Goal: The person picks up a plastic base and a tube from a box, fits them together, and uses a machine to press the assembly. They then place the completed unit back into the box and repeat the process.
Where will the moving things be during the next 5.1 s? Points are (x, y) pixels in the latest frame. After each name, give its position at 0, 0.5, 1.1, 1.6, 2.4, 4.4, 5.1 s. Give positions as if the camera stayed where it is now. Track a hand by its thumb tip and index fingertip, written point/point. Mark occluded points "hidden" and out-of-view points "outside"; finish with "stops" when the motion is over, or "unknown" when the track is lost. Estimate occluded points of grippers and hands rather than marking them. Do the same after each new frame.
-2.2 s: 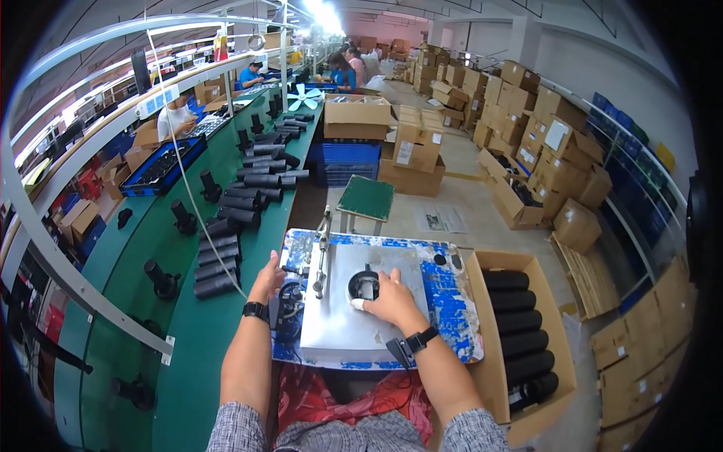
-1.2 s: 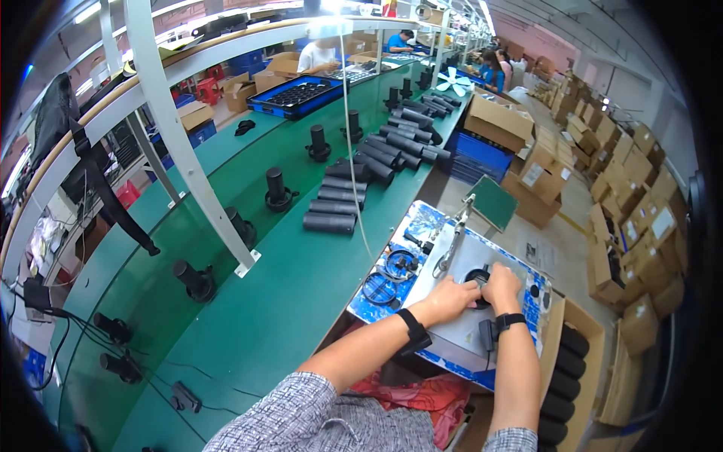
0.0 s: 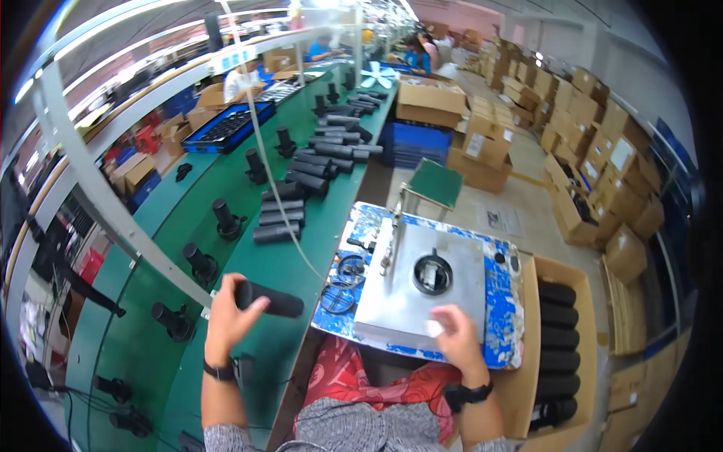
black plastic ring base: (432, 275) (432, 275) (432, 275) (425, 277) (421, 261) hidden hidden
black plastic tube: (270, 301) (470, 254) (437, 259) (438, 260) (481, 258) hidden hidden
black plastic ring base: hidden hidden hidden hidden hidden (564, 410) (565, 381)
left hand: (270, 307)/(250, 285) (392, 333)/(391, 317) (391, 338)/(396, 327) (352, 248)/(354, 244) (342, 342)/(337, 319) (167, 292)/(160, 284) (305, 353)/(308, 345)
right hand: (425, 330)/(430, 316) (444, 260)/(456, 244) (425, 273)/(441, 248) (423, 273)/(442, 253) (460, 283)/(480, 234) (557, 411)/(557, 406) (569, 393)/(585, 378)

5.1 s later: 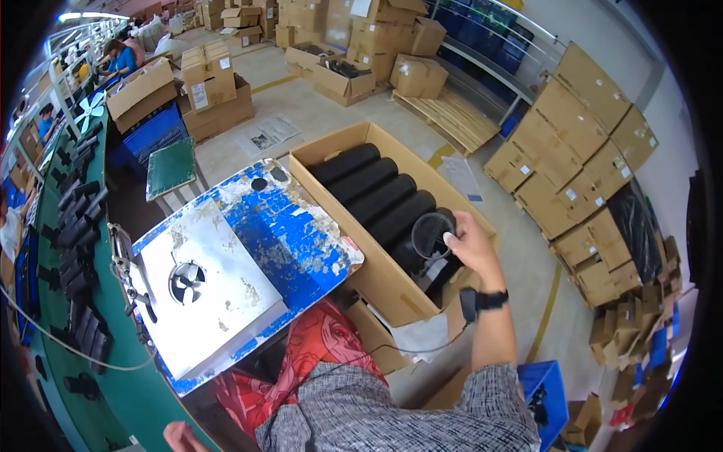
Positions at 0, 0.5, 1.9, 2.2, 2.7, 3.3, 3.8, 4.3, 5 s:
black plastic ring base: (433, 235) (241, 345) (191, 268) (191, 270) (191, 269) (196, 271) (196, 276) stops
left hand: (189, 429)/(182, 423) (243, 354)/(221, 325) (189, 277)/(175, 270) (189, 277)/(173, 269) (189, 275)/(175, 268) (188, 281)/(178, 273) (126, 310)/(135, 310) (120, 310)/(122, 307) (209, 295)/(203, 287)
right hand: (448, 241)/(453, 216) (252, 348)/(243, 309) (202, 269)/(201, 249) (200, 274)/(200, 248) (201, 276)/(199, 248) (209, 272)/(202, 245) (205, 295)/(201, 246) (207, 293)/(202, 248) (201, 262)/(197, 249)

